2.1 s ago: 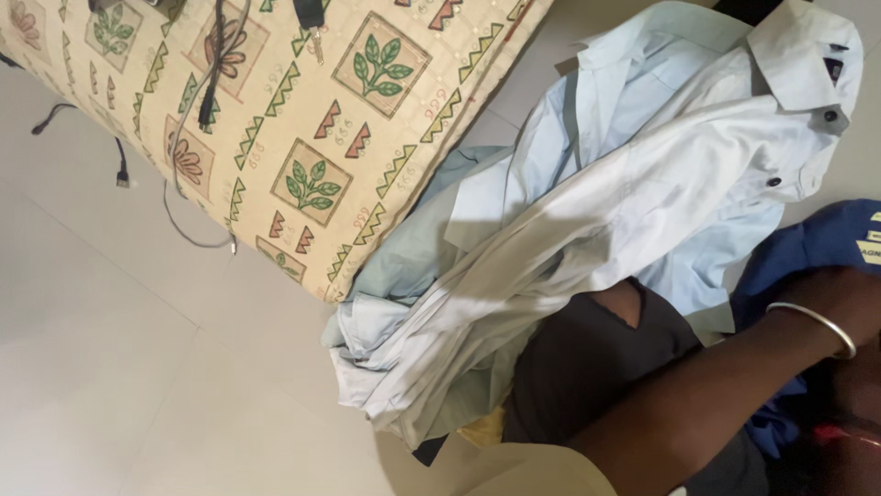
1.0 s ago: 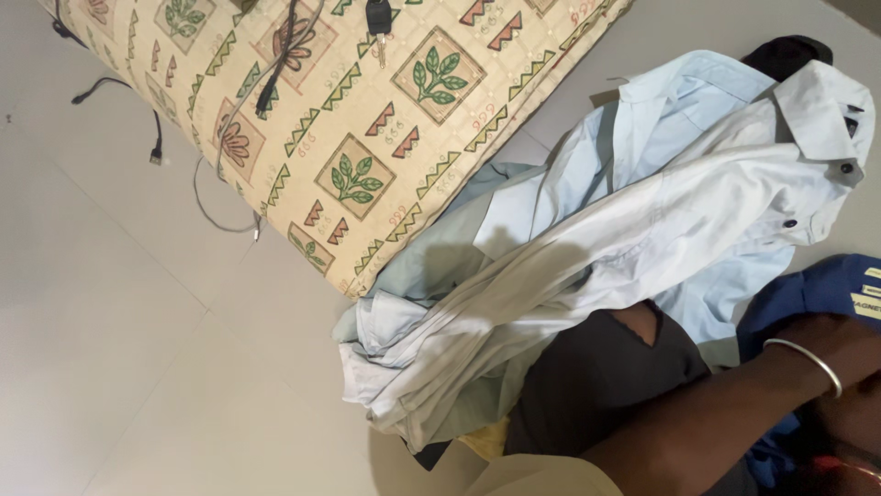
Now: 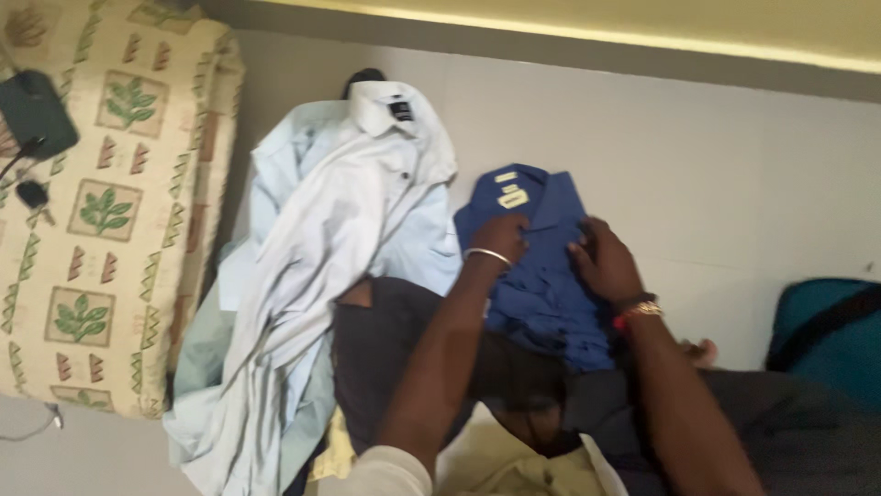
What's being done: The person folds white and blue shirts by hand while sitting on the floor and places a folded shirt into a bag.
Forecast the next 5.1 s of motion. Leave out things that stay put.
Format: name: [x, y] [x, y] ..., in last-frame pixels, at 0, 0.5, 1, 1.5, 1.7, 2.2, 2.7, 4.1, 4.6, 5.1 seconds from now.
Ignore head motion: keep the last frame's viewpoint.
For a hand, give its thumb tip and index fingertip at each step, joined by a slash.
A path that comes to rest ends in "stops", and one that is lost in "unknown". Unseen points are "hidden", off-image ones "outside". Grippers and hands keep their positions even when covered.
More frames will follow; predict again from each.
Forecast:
dark blue button-up shirt: [537, 269] [533, 267] [553, 249] [553, 241] [538, 244] [540, 246] [540, 246] [531, 239] [545, 215] [546, 219]
left hand: [524, 245]/[525, 226] [522, 246]/[532, 236] [526, 244]/[521, 200] [532, 275]/[526, 265] [533, 264]/[525, 259] [537, 252]/[535, 252] [539, 259]/[534, 255] [502, 279]/[501, 220] [540, 244]/[530, 229] [533, 245]/[535, 246]
right hand: [571, 248]/[580, 218] [557, 245]/[559, 238] [618, 209]/[635, 190] [562, 258]/[559, 259] [541, 278]/[546, 276] [553, 256]/[550, 252] [549, 258]/[548, 261] [563, 235]/[573, 231] [552, 247]/[551, 242] [548, 246]/[552, 252]

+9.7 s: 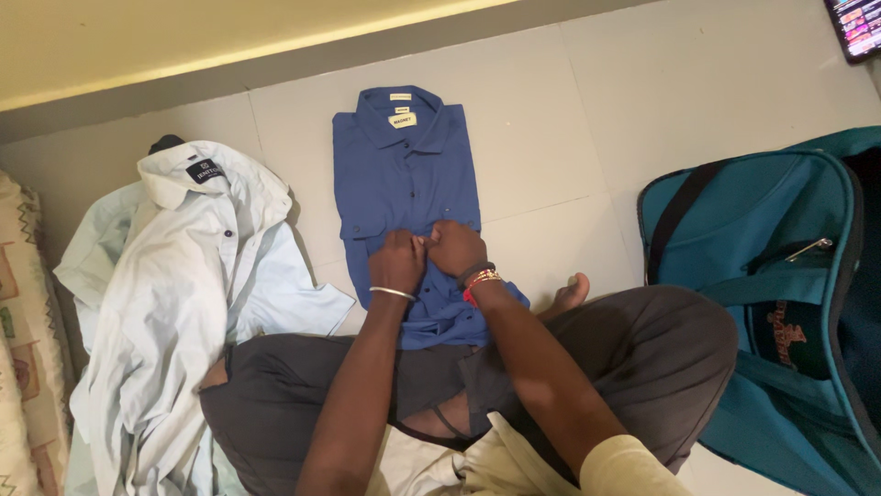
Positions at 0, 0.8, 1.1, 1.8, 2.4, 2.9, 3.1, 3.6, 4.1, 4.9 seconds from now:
dark blue button-up shirt: [413, 214] [417, 214] [415, 215] [414, 215] [410, 218] [408, 221] [408, 236] [414, 234] [413, 238] [409, 241]
left hand: [418, 238]/[410, 241] [414, 239]/[412, 239] [413, 240]/[410, 240] [413, 240]/[410, 240] [406, 242]/[407, 245] [399, 261]/[404, 242] [400, 283]/[387, 250] [428, 303]/[417, 294] [428, 309]/[420, 291] [429, 295]/[414, 285]
right hand: [421, 241]/[437, 246] [420, 238]/[436, 250] [425, 240]/[429, 237] [421, 242]/[425, 242] [416, 241]/[420, 241] [420, 252]/[425, 246] [452, 233]/[458, 227] [442, 302]/[436, 296] [450, 325]/[440, 319] [443, 337]/[437, 326]

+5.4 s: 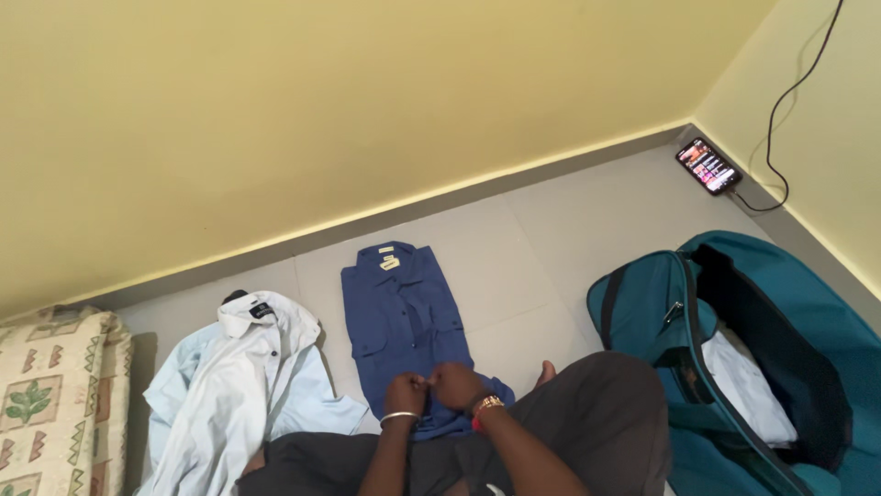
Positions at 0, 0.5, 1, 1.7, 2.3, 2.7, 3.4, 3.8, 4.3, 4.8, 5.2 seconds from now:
dark blue button-up shirt: [410, 338] [409, 327] [408, 324] [407, 323] [413, 330] [404, 326] [421, 317] [423, 311] [412, 311] stops
left hand: [428, 381]/[421, 380] [415, 370]/[418, 370] [418, 359]/[418, 358] [417, 359]/[416, 352] [426, 365]/[417, 360] [436, 354]/[427, 353] [385, 335]/[368, 325] [400, 349]/[364, 328] [381, 340]/[360, 323] [409, 377]/[398, 350] [388, 369]/[380, 356]
right hand: [431, 385]/[434, 384] [427, 370]/[428, 372] [426, 365]/[427, 366] [430, 362]/[429, 365] [434, 369]/[429, 366] [438, 365]/[435, 357] [465, 324]/[478, 320] [453, 331]/[465, 314] [425, 351]/[429, 346] [422, 352]/[422, 339] [423, 352]/[419, 344]

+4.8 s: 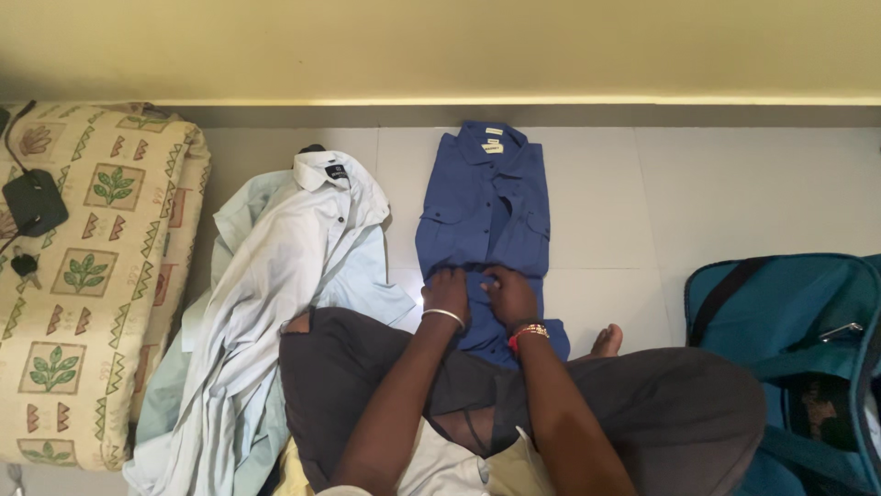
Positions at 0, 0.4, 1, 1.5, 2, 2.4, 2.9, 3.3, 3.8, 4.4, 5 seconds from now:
left hand: [463, 305]/[459, 276] [444, 291]/[439, 276] [476, 294]/[469, 285] [479, 290]/[470, 270] [475, 285]/[472, 282] [472, 284]/[472, 285] [472, 284]/[473, 284] [472, 282]/[475, 282] [481, 290]/[481, 273] [488, 289]/[481, 276] [496, 294]/[488, 284]
right hand: [484, 286]/[487, 273] [486, 286]/[483, 277] [484, 287]/[483, 278] [484, 289]/[483, 284] [485, 285]/[484, 284] [487, 288]/[485, 285] [485, 287]/[484, 280] [481, 287]/[484, 281] [500, 276]/[507, 275] [507, 256]/[501, 263] [494, 295]/[503, 294]

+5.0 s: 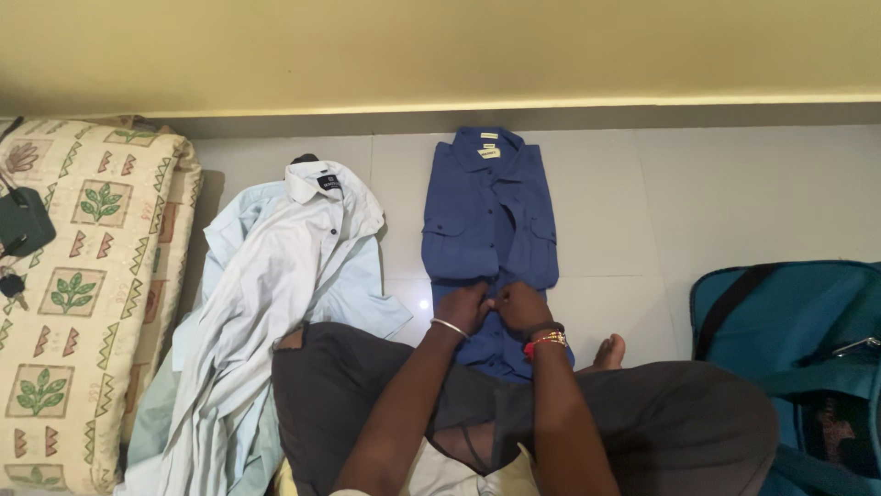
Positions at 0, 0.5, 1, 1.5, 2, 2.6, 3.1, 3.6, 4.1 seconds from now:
right hand: [490, 303]/[499, 302] [504, 295]/[504, 294] [496, 296]/[496, 295] [496, 294]/[496, 293] [501, 290]/[499, 289] [498, 288]/[496, 282] [496, 295]/[491, 281] [496, 291]/[495, 290] [503, 295]/[503, 292]

